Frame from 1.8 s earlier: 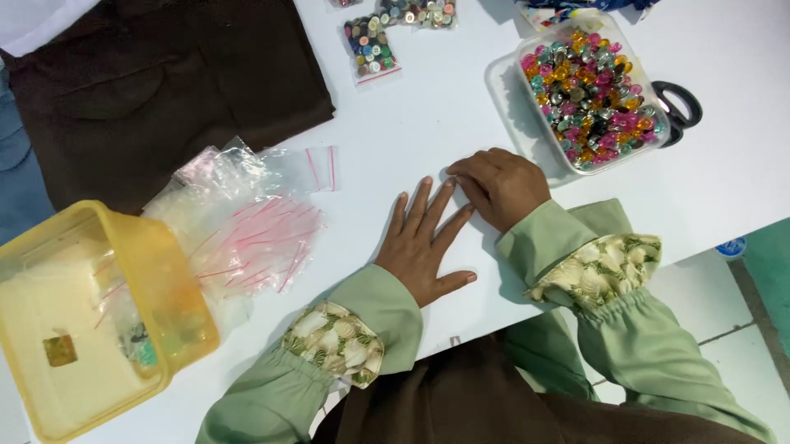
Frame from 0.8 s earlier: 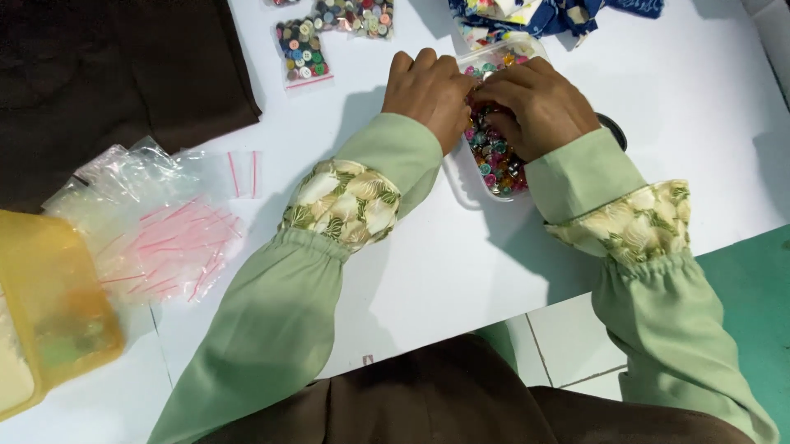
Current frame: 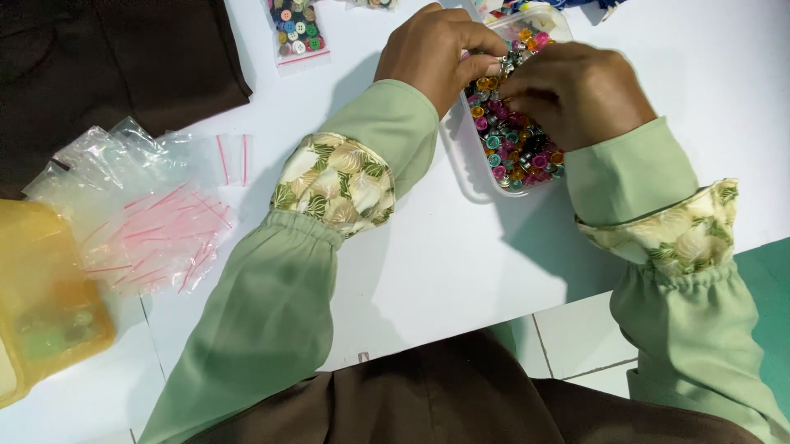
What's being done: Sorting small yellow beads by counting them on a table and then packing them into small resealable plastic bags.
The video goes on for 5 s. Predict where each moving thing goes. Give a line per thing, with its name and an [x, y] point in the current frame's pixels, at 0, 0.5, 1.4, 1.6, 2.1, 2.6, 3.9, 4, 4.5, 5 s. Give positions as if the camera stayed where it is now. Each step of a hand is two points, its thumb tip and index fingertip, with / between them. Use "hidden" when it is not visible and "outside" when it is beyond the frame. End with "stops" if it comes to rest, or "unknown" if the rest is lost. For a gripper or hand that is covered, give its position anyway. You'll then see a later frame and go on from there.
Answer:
small yellow beads: hidden hidden [335, 148] [297, 176] [309, 175] [310, 179] [310, 179] [310, 179] [300, 182] [309, 179]
left hand: [496, 63]/[501, 51] [473, 66]/[482, 81] [348, 154]/[347, 139] [306, 183]/[304, 157] [310, 187]/[297, 153] [310, 189]/[297, 147] [518, 136]/[537, 115] [457, 143]/[470, 119] [292, 187]/[285, 160] [316, 207]/[296, 153]
right hand: [510, 99]/[504, 93] [520, 107]/[496, 96] [382, 163]/[363, 158] [317, 179]/[306, 177] [323, 177]/[303, 164] [351, 194]/[336, 180] [570, 133]/[560, 120] [527, 154]/[521, 144] [316, 172]/[295, 161] [324, 189]/[300, 169]

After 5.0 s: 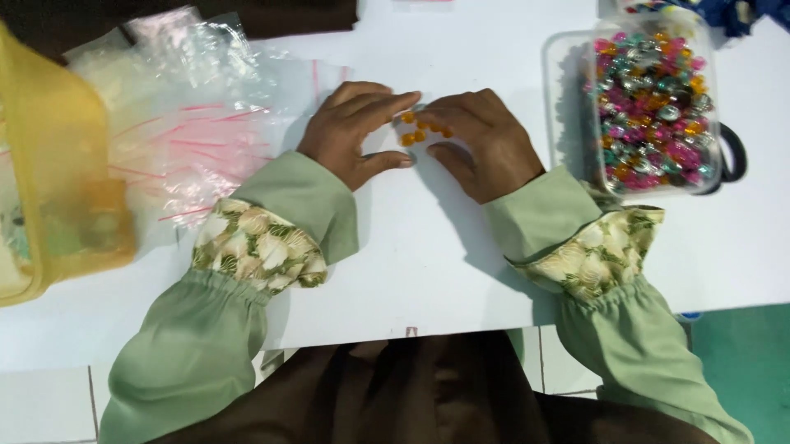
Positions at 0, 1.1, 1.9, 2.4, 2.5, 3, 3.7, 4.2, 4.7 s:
small yellow beads: [420, 128] [419, 126] [420, 127] [430, 129] [432, 131] [426, 131] [399, 131] [394, 132] [380, 127]
left hand: [411, 162]/[415, 96] [564, 192]/[594, 135] [394, 166]/[383, 99] [422, 158]/[415, 102] [427, 152]/[421, 112] [398, 142]/[407, 128] [390, 149]/[385, 108] [385, 146]/[381, 106] [374, 137]/[384, 111]
right hand: [432, 144]/[421, 114] [697, 122]/[704, 109] [418, 158]/[411, 104] [438, 144]/[430, 113] [439, 139]/[429, 114] [457, 123]/[452, 102] [429, 137]/[426, 111] [421, 138]/[413, 117] [416, 138]/[403, 133]

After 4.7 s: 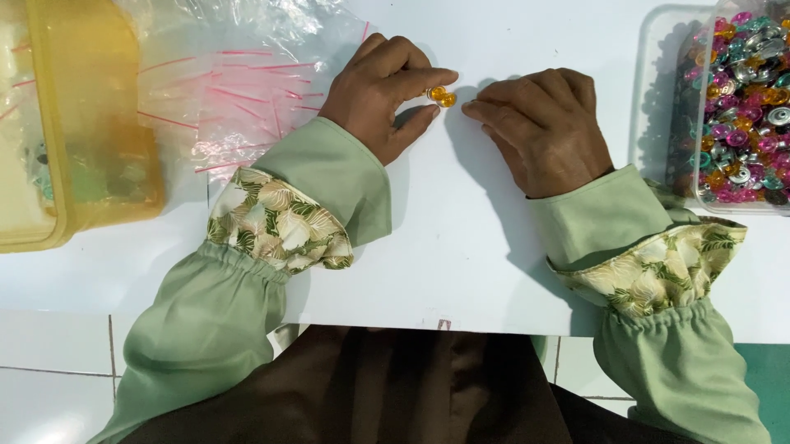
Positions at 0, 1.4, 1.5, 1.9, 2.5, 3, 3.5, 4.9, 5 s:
small yellow beads: [442, 96] [496, 113] [496, 112] [489, 113] [494, 112] [481, 116] hidden [484, 122] [484, 122]
small clear zip bag with red seal: [336, 47] [336, 47] [336, 47] [336, 47] [336, 47] [336, 47] [336, 47] [459, 87] [470, 105]
left hand: [433, 107]/[452, 77] [489, 130]/[497, 92] [492, 131]/[499, 91] [480, 131]/[488, 87] [459, 121]/[472, 92] [459, 152]/[469, 87] [298, 93]/outside [443, 75]/[454, 67] [447, 90]/[454, 86]
right hand: [481, 114]/[471, 106] [515, 111]/[507, 89] [514, 111]/[510, 89] [507, 123]/[507, 94] [505, 120]/[504, 87] [498, 125]/[498, 86] [311, 94]/[289, 32] [523, 88]/[533, 38] [524, 101]/[559, 24]

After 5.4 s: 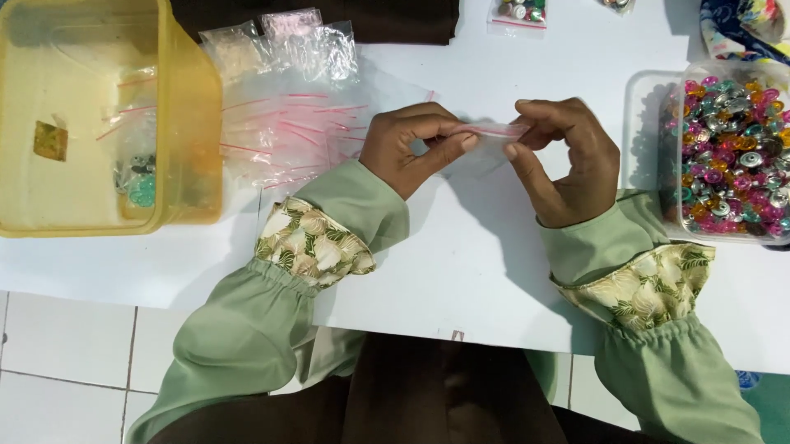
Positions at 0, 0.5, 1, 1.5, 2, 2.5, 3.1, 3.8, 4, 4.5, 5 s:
small clear zip bag with red seal: [485, 143] [486, 150] [486, 155] [474, 164] [472, 156] [464, 154] [458, 150] [467, 154] [451, 144] [434, 120] [452, 126]
left hand: [470, 140]/[475, 136] [475, 145]/[478, 142] [475, 148]/[475, 146] [479, 166]/[460, 157] [489, 199]/[489, 110] [485, 179]/[483, 128] [485, 161]/[478, 118] [478, 141]/[480, 124] [472, 147]/[470, 116] [467, 137]/[459, 85] [479, 156]/[476, 91]
right hand: [509, 139]/[525, 104] [497, 143]/[498, 123] [509, 145]/[511, 124] [496, 149]/[493, 144] [515, 150]/[503, 163] [476, 186]/[489, 163] [470, 182]/[470, 146] [461, 204]/[467, 146] [474, 184]/[477, 144] [506, 153]/[505, 112] [515, 142]/[513, 135]

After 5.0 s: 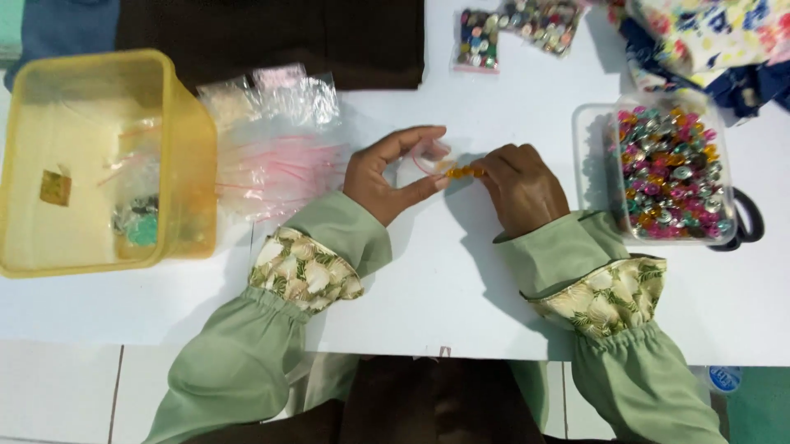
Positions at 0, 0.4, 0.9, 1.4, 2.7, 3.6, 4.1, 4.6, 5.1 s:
small yellow beads: [463, 171] [458, 175] [440, 177] [440, 177] [427, 170] [453, 176] [459, 175] [449, 176] [383, 163]
small clear zip bag with red seal: [423, 158] [421, 163] [425, 171] [408, 154] [414, 165] [409, 154] [410, 155] [414, 165] [397, 146]
left hand: [447, 181]/[440, 128] [446, 184]/[438, 132] [448, 195]/[441, 140] [434, 167]/[418, 117] [444, 187]/[434, 136] [433, 169]/[417, 122] [434, 171]/[418, 124] [444, 189]/[435, 139] [417, 153]/[404, 116]
right hand: [482, 169]/[479, 163] [485, 170]/[477, 163] [476, 157]/[479, 143] [448, 226]/[451, 174] [440, 146]/[424, 138] [457, 180]/[445, 163] [466, 179]/[455, 162] [453, 147]/[449, 128] [428, 185]/[411, 162]

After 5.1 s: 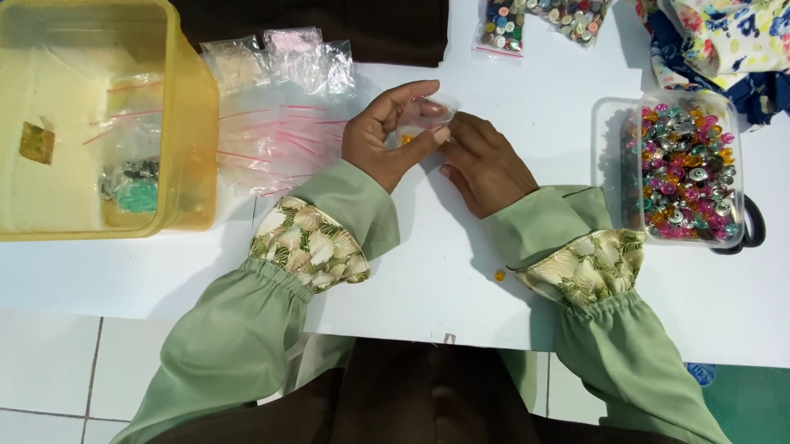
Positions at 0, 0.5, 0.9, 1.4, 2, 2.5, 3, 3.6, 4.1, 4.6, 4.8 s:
small yellow beads: [407, 139] [409, 144] [410, 143] [408, 142] [410, 144] [409, 141] [405, 136] [414, 150] [453, 169] [462, 167] [455, 164]
small clear zip bag with red seal: [423, 122] [425, 127] [426, 126] [425, 124] [428, 128] [425, 125] [421, 120] [432, 138] [459, 140] [460, 147] [460, 139]
left hand: [445, 132]/[434, 90] [449, 138]/[438, 96] [449, 136]/[439, 95] [449, 136]/[440, 93] [455, 146]/[443, 98] [449, 137]/[436, 90] [444, 131]/[430, 84] [462, 159]/[454, 106] [459, 152]/[459, 124] [473, 184]/[473, 140] [470, 178]/[466, 156]
right hand: [446, 168]/[432, 142] [482, 234]/[478, 210] [483, 270]/[476, 264] [486, 185]/[472, 185] [484, 149]/[474, 141] [484, 98]/[469, 80] [459, 139]/[447, 135] [437, 153]/[453, 141] [485, 116]/[490, 112] [489, 118]/[503, 108] [495, 113]/[512, 101]

